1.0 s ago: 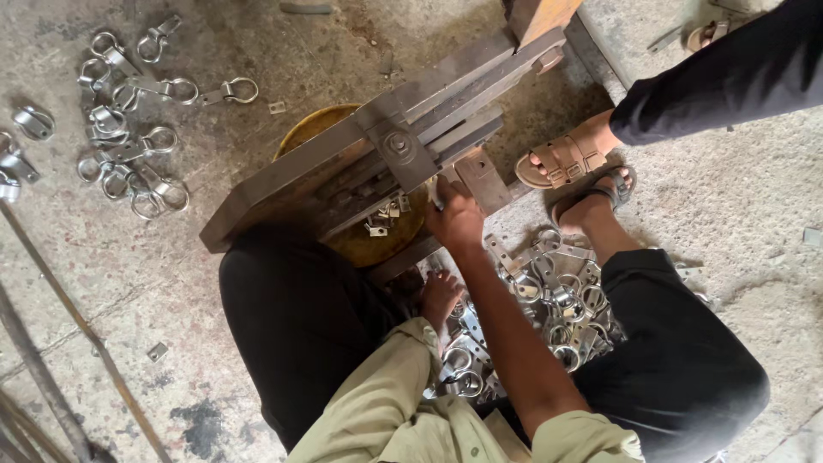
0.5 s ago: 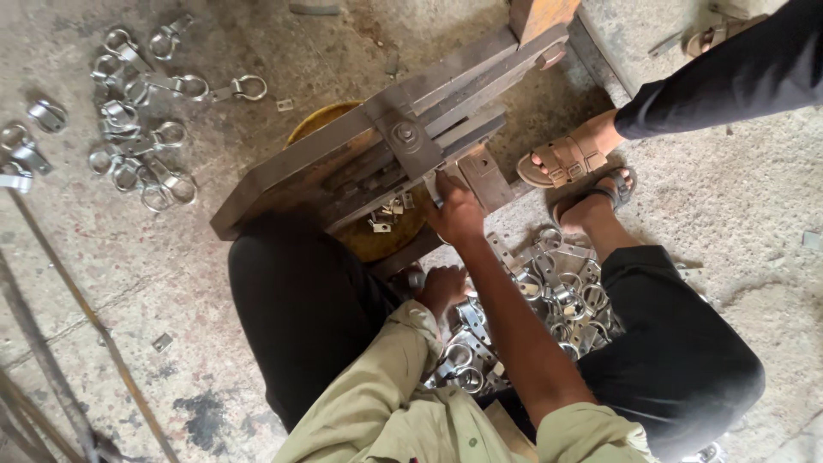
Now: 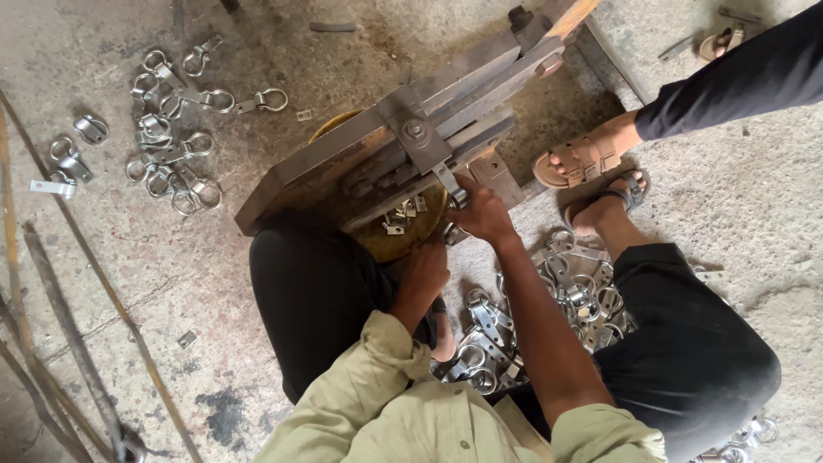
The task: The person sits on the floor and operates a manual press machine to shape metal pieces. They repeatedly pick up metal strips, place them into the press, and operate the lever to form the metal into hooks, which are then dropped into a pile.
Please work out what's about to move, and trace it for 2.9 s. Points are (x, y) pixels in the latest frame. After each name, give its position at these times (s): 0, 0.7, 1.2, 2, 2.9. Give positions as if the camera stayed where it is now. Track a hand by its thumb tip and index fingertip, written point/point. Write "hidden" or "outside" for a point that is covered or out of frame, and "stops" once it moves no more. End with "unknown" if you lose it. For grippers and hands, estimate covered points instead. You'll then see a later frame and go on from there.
metal ring clamp with flat tab: (454, 190) (482, 194) (486, 171) (451, 186) (447, 180)
metal ring clamp with flat tab: (450, 233) (449, 239) (454, 250) (467, 277) (466, 254)
left hand: (441, 263)/(441, 242) (446, 243)/(446, 235) (445, 228)/(447, 229) (442, 243)/(449, 246) (478, 260)/(471, 259)
right hand: (452, 217)/(460, 177) (485, 218)/(487, 194) (478, 190)/(493, 163) (437, 195)/(446, 168) (441, 195)/(448, 169)

